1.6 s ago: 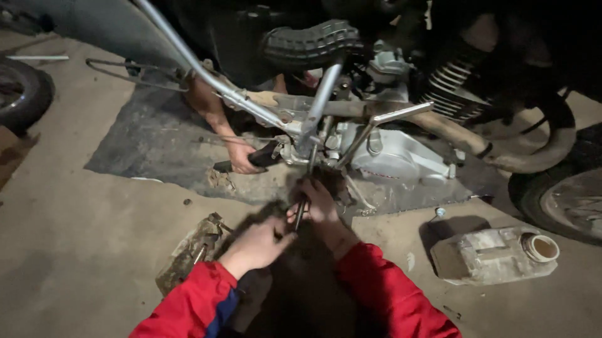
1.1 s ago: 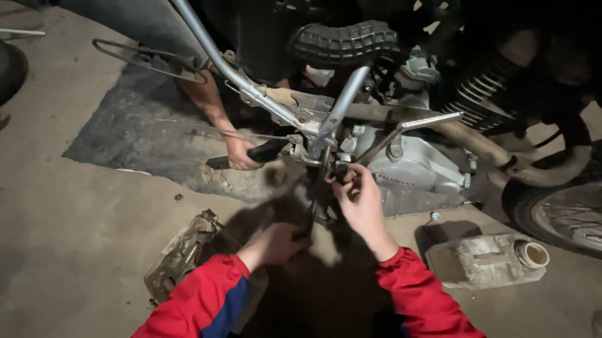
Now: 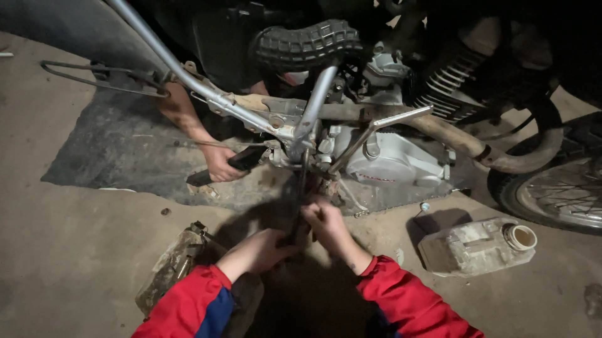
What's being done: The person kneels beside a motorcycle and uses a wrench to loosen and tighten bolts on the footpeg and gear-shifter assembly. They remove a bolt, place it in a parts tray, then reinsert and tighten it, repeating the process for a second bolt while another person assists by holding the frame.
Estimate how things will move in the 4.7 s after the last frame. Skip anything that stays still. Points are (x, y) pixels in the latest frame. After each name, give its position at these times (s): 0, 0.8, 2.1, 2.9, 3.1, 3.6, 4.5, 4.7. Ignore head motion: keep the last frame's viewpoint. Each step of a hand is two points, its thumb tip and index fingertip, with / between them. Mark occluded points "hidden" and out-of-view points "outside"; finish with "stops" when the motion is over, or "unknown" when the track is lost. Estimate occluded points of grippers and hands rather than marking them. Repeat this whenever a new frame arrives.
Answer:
long steel bolt: (302, 188) (305, 186) (294, 183) (290, 170) stops
left hand: (296, 252)/(286, 241) (293, 251)/(287, 242) (303, 213)/(303, 220) (303, 223)/(299, 234) (307, 257)/(304, 258) (302, 255)/(302, 253) (301, 250)/(299, 253) (282, 214)/(280, 214)
right hand: (306, 210)/(309, 210) (299, 213)/(296, 209) (313, 199)/(307, 207) (328, 202)/(307, 205) (324, 210)/(302, 220) (313, 218)/(297, 227) (311, 227)/(297, 233) (307, 234)/(298, 239)

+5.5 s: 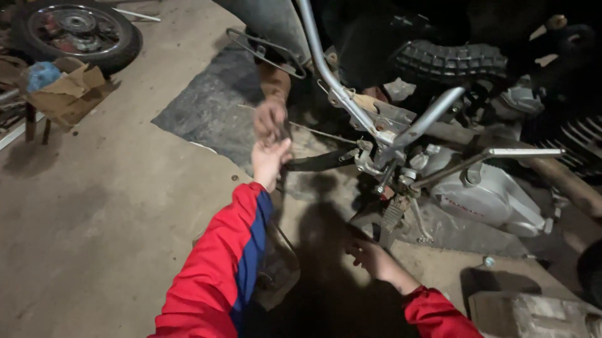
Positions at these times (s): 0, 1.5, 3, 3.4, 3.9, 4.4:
left hand: (288, 144)/(275, 144) (383, 199)/(381, 185) (384, 198)/(377, 193) (385, 198)/(378, 193) (385, 200)/(378, 195) (385, 204)/(380, 191)
right hand: (352, 251)/(347, 249) (358, 257)/(358, 247) (351, 261)/(352, 251) stops

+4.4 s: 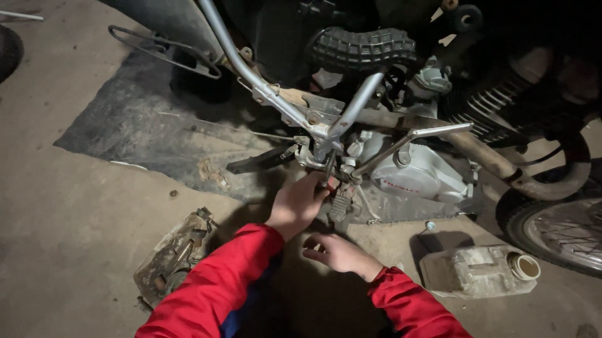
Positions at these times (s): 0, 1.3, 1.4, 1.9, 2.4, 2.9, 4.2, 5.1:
left hand: (328, 191)/(322, 179) (337, 180)/(326, 165) (339, 176)/(326, 167) (339, 177)/(319, 169) (334, 176)/(297, 134) (334, 173)/(315, 141) (272, 173)/(263, 159) (330, 169)/(315, 137)
right hand: (305, 255)/(308, 247) (303, 254)/(302, 247) (302, 255)/(300, 247) (299, 259)/(298, 250) (298, 266)/(297, 256) (312, 230)/(316, 222) (297, 200)/(315, 195) (338, 174)/(352, 137)

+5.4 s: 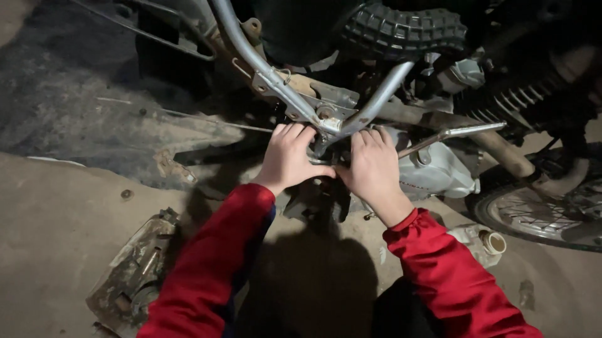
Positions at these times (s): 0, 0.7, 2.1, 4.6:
right hand: (338, 171)/(354, 141) (338, 167)/(357, 144) (337, 170)/(356, 147) outside

